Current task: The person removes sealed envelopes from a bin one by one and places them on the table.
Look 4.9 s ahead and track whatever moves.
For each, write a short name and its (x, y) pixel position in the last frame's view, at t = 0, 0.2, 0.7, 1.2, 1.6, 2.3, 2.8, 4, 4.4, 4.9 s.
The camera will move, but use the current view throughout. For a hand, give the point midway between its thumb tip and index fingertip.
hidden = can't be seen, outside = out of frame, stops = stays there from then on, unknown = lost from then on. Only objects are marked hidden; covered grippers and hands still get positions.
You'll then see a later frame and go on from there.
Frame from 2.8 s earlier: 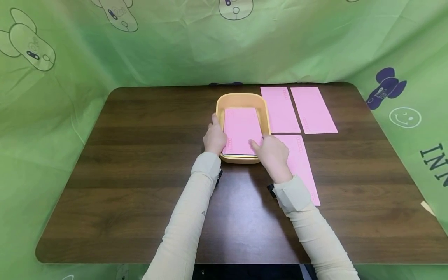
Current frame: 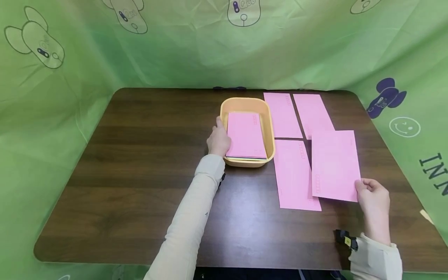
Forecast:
pink envelope: (335, 164) (337, 166) (338, 171) (337, 176) stops
right hand: (366, 181) (371, 184) (375, 189) (375, 191) (374, 191) (369, 193) (368, 196) (366, 198) stops

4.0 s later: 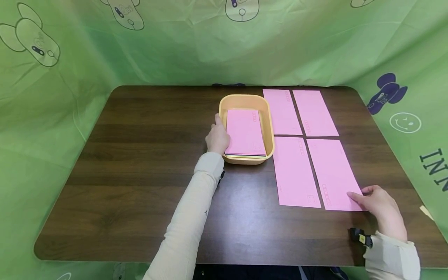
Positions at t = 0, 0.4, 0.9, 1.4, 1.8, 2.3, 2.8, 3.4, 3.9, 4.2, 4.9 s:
left hand: (225, 122) (225, 122) (225, 122) (225, 122) (225, 122) (226, 123) (226, 123) (224, 121) (228, 116) (235, 125) (240, 152)
right hand: (366, 194) (365, 195) (363, 196) (336, 163) (287, 134) (277, 137) stops

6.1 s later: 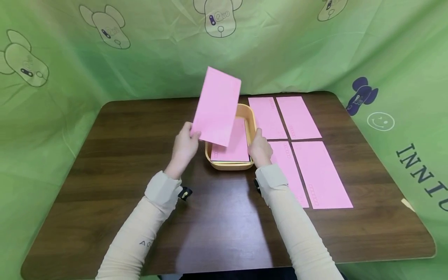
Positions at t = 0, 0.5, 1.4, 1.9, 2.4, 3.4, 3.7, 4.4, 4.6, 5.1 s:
pink envelope: (217, 107) (180, 102) (188, 121) (191, 122) stops
left hand: (201, 130) (173, 127) (183, 138) (185, 139) (187, 139) (187, 140) (187, 140) (209, 126) (221, 134) (223, 145)

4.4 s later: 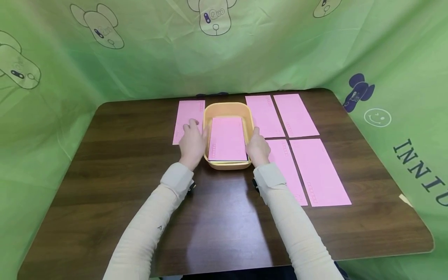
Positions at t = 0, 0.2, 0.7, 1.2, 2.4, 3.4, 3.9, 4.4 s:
pink envelope: (227, 138) (227, 138) (228, 138) (227, 138) (228, 135) (225, 131) (227, 130) (222, 127)
red envelope with gold emblem: hidden hidden hidden hidden hidden (225, 160) (227, 158) (230, 147)
left hand: (205, 125) (218, 134) (220, 145) (220, 147) (217, 138) (211, 135) stops

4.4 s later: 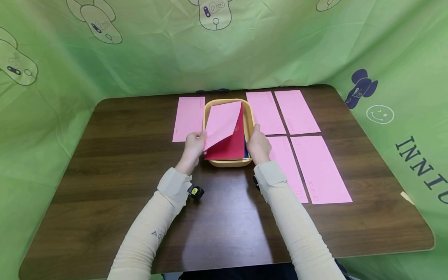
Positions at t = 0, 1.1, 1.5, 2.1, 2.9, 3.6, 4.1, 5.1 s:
pink envelope: (222, 124) (222, 139) (218, 140) (218, 142) (210, 134) (182, 145) (177, 171) (185, 178)
red envelope with gold emblem: (230, 145) (242, 145) (240, 148) (241, 149) (229, 136) stops
left hand: (210, 133) (212, 142) (207, 141) (205, 144) (196, 140) (162, 157) (159, 181) (171, 194)

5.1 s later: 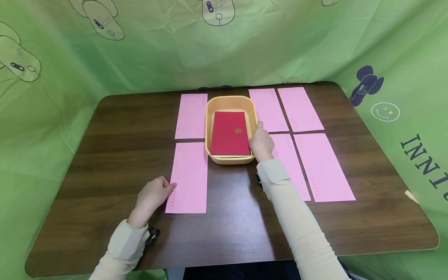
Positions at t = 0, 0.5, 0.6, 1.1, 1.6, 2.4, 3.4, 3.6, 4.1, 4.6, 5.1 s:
pink envelope: (188, 176) (189, 175) (189, 175) (191, 176) (191, 175) (181, 168) stops
red envelope with gold emblem: (230, 133) (230, 133) (230, 133) (230, 133) (230, 133) (230, 133) (230, 133) (230, 133) (229, 133) (227, 125) (220, 121)
left hand: (173, 191) (173, 190) (174, 190) (174, 190) (173, 190) (172, 180) (218, 141) (221, 144) (224, 150) (218, 141) (205, 137)

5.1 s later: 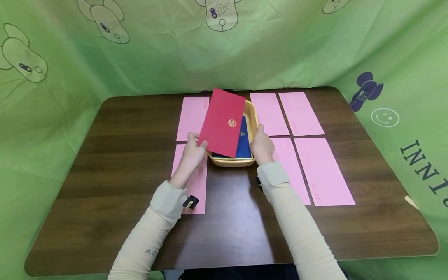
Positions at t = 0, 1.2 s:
red envelope with gold emblem: (223, 123) (155, 124)
left hand: (207, 139) (146, 139)

